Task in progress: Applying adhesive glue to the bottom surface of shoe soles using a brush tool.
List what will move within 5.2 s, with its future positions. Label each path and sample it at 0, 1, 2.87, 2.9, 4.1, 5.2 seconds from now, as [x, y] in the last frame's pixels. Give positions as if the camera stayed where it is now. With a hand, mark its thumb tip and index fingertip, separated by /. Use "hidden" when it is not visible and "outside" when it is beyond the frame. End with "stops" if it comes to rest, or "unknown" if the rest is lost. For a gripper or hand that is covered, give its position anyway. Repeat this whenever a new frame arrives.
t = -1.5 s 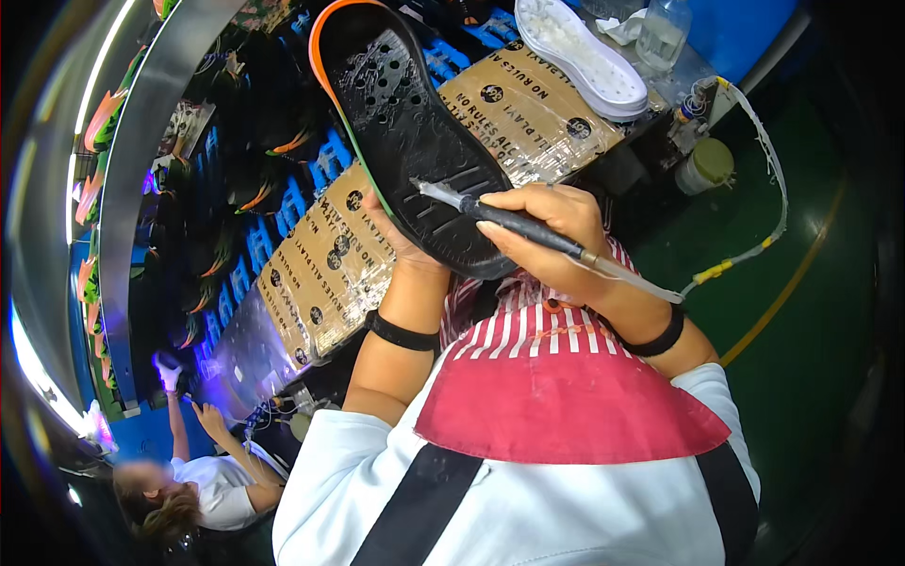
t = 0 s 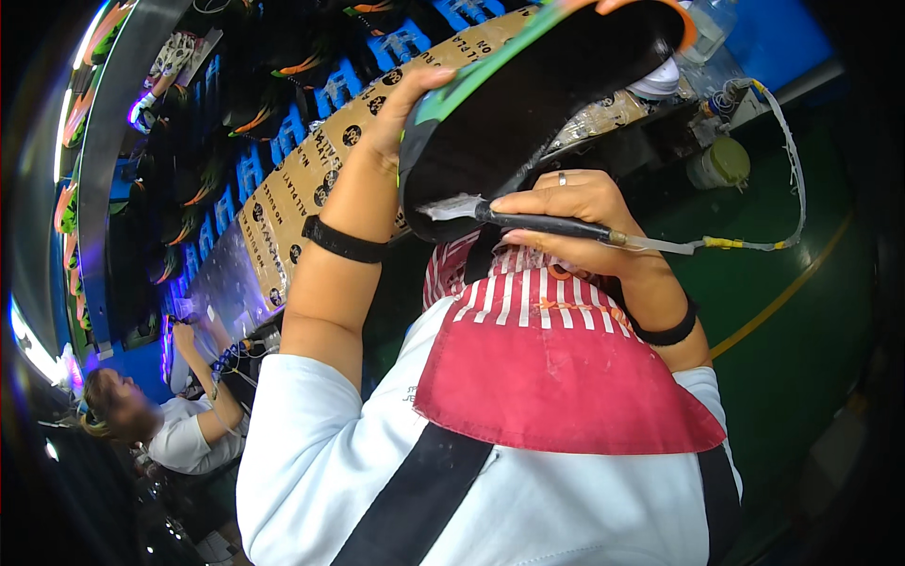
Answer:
black glue brush with tube: [530, 222] [522, 243] [556, 168] [556, 166] [632, 153] [619, 165]
black sole with orange and green trim: [530, 113] [497, 162] [491, 168] [491, 167] outside hidden
left hand: [435, 64]/[480, 76] [462, 108]/[486, 108] [430, 129]/[470, 142] [426, 129]/[468, 141] outside unknown
right hand: [516, 240]/[505, 209] [512, 259]/[499, 244] [541, 175]/[539, 160] [542, 173]/[540, 159] [615, 153]/[613, 135] [609, 167]/[607, 151]

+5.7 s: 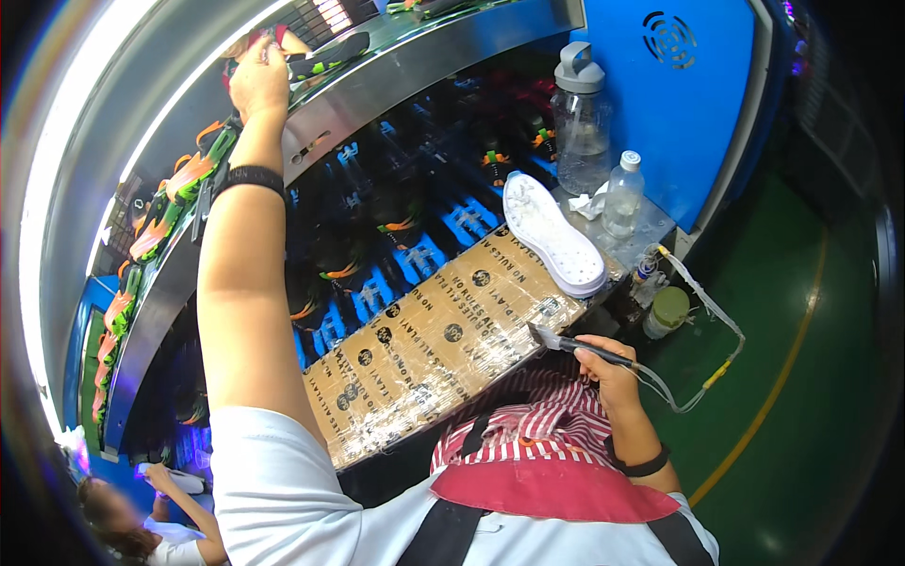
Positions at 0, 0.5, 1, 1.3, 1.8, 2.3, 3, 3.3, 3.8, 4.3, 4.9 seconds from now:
black glue brush with tube: [583, 347] [576, 354] [564, 357] [557, 357] [553, 365] [550, 360] [514, 389] [508, 404] [493, 409] [499, 431] [503, 433]
black sole with orange and green trim: hidden hidden [185, 181] [175, 228] [237, 251] [424, 320] [481, 334] [468, 332] [431, 323] [407, 313] [478, 311]
left hand: [277, 47]/[267, 39] [225, 138]/[217, 114] [189, 187]/[180, 164] [128, 258]/[125, 239] [218, 271]/[259, 221] [404, 333]/[448, 321] [449, 363]/[498, 353] [441, 358]/[486, 351] [409, 343]/[471, 320] [376, 340]/[444, 311] [423, 328]/[458, 324]
right hand: [577, 350]/[577, 338] [569, 356]/[568, 344] [554, 365]/[552, 352] [547, 362]/[546, 350] [545, 371]/[543, 355] [538, 364]/[535, 352] [499, 389]/[502, 377] [490, 401]/[492, 388] [479, 408]/[475, 391] [485, 444]/[473, 430] [492, 447]/[481, 433]

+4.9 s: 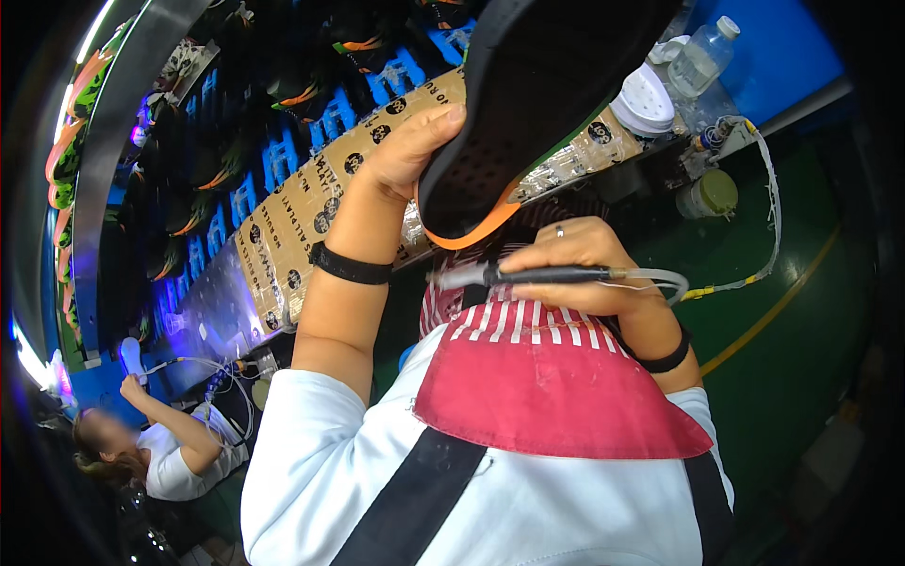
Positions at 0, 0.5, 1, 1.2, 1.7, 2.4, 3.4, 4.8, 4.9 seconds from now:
black glue brush with tube: [540, 275] [539, 241] [536, 268] [532, 249] [589, 203] [611, 151] [584, 142] [543, 249] [549, 223]
black sole with orange and green trim: [530, 99] [564, 136] [547, 183] [545, 176] [456, 140] [505, 161] [516, 177] [436, 109] [427, 105]
left hand: [447, 106]/[494, 113] [512, 115]/[530, 133] [535, 153]/[532, 178] [528, 154]/[527, 171] [374, 107]/[454, 92] [432, 156]/[533, 138] [457, 173]/[516, 167] [364, 137]/[462, 87] [358, 132]/[463, 82]
right hand: [522, 292]/[510, 269] [519, 260]/[511, 228] [521, 274]/[510, 253] [517, 264]/[508, 238] [571, 222]/[568, 191] [576, 148]/[577, 128] [563, 135]/[577, 118] [518, 273]/[507, 240] [522, 248]/[517, 211]

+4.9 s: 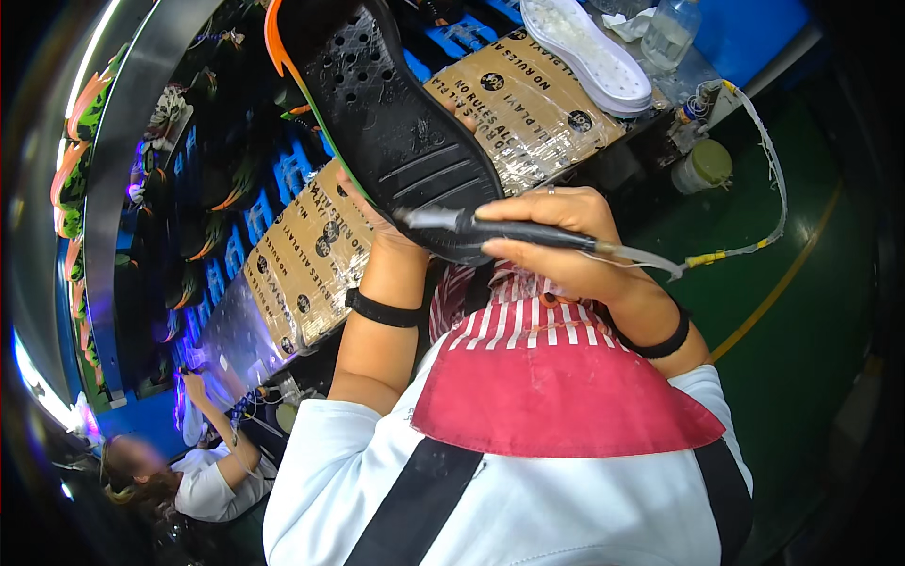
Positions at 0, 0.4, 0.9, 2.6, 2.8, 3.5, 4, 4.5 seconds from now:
black glue brush with tube: [516, 231] [517, 250] [527, 282] [510, 278] [522, 216] [529, 198] [588, 168] [595, 172]
black sole with orange and green trim: [389, 127] [405, 120] [501, 143] [448, 198] [466, 202] [425, 169] [391, 156] hidden
left hand: [327, 166]/[421, 97] [322, 152]/[407, 101] [427, 121]/[461, 128] [435, 142]/[452, 156] [439, 153]/[463, 171] [375, 169]/[433, 154] [333, 204]/[406, 158] unknown
right hand: [493, 258]/[482, 224] [502, 269]/[491, 240] [510, 297]/[494, 280] [499, 283]/[486, 264] [498, 233]/[495, 213] [504, 210]/[503, 182] [563, 173]/[562, 148] [575, 177]/[573, 156]

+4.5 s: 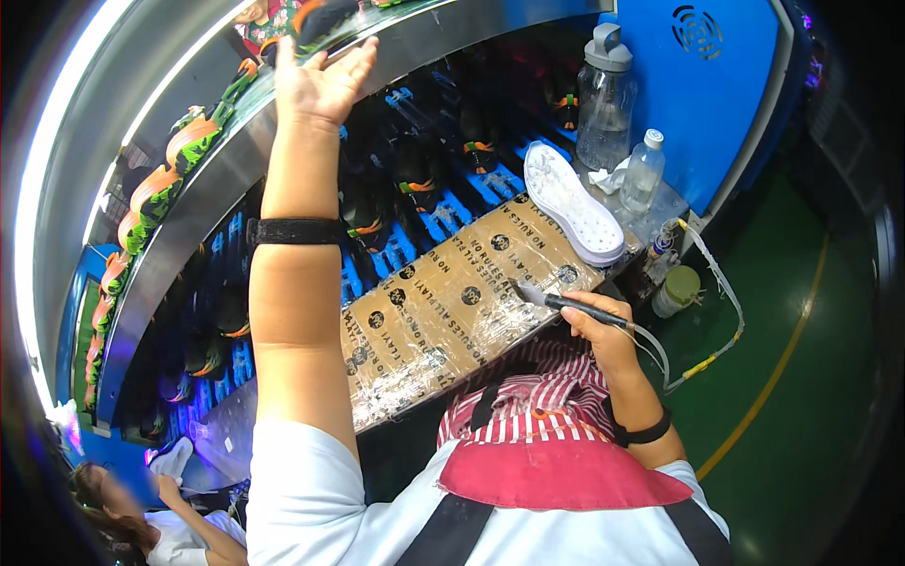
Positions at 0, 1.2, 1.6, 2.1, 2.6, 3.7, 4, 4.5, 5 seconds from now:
black glue brush with tube: [580, 307] [572, 319] [593, 319] [512, 341] [520, 354] [494, 372] [506, 368] [510, 392] [515, 381]
black sole with orange and green trim: hidden [267, 157] [418, 246] [505, 293] [467, 279] [448, 275] [423, 285] [412, 278] [453, 276]
left hand: [282, 38]/[330, 40] [247, 177]/[293, 132] [388, 251]/[461, 241] [462, 312]/[513, 315] [433, 299]/[489, 291] [419, 306]/[463, 287] [395, 308]/[469, 283] [372, 300]/[459, 274] [396, 282]/[454, 269]
right hand: [565, 312]/[564, 296] [558, 326]/[557, 309] [578, 322]/[574, 308] [505, 342]/[505, 325] [502, 357]/[501, 338] [484, 367]/[485, 351] [493, 375]/[492, 356] [493, 409]/[481, 388] [499, 394]/[492, 374]

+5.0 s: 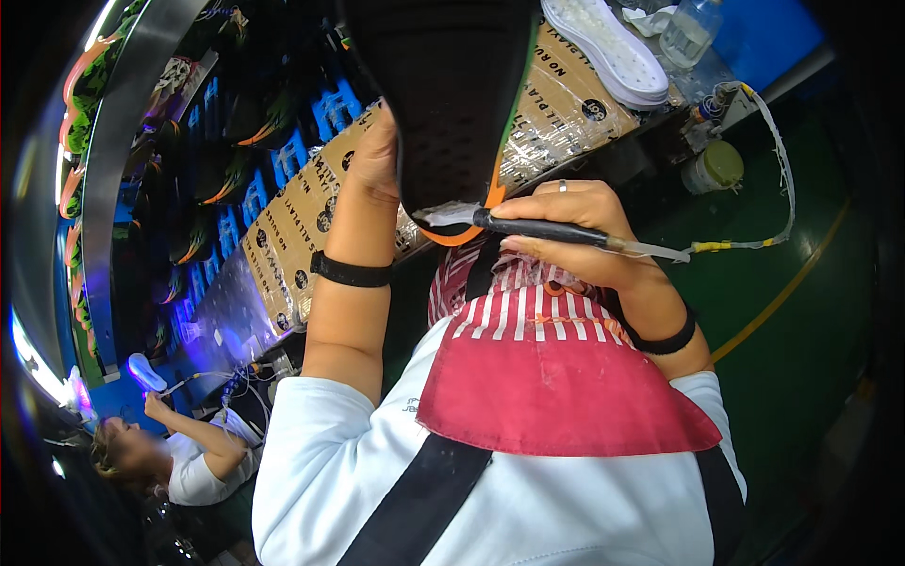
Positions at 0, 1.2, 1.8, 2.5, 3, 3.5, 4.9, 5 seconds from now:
black glue brush with tube: [534, 228] [508, 259] [518, 234] [603, 171] [591, 158] [487, 142] [483, 190] [498, 166]
black sole with orange and green trim: [450, 92] [522, 152] [466, 112] [421, 157] [465, 165] [482, 179] [458, 168] [457, 168]
left hand: [370, 98]/[451, 87] [488, 119]/[500, 146] [431, 110]/[477, 110] [365, 144]/[433, 118] [408, 169]/[488, 146] [447, 165]/[510, 153] [405, 167]/[465, 143] [402, 166]/[465, 143]
right hand: [512, 245]/[503, 215] [496, 268]/[484, 246] [492, 255]/[483, 229] [578, 184]/[574, 148] [560, 157]/[558, 133] [467, 134]/[476, 120] [448, 199]/[457, 180] [471, 172]/[477, 153]

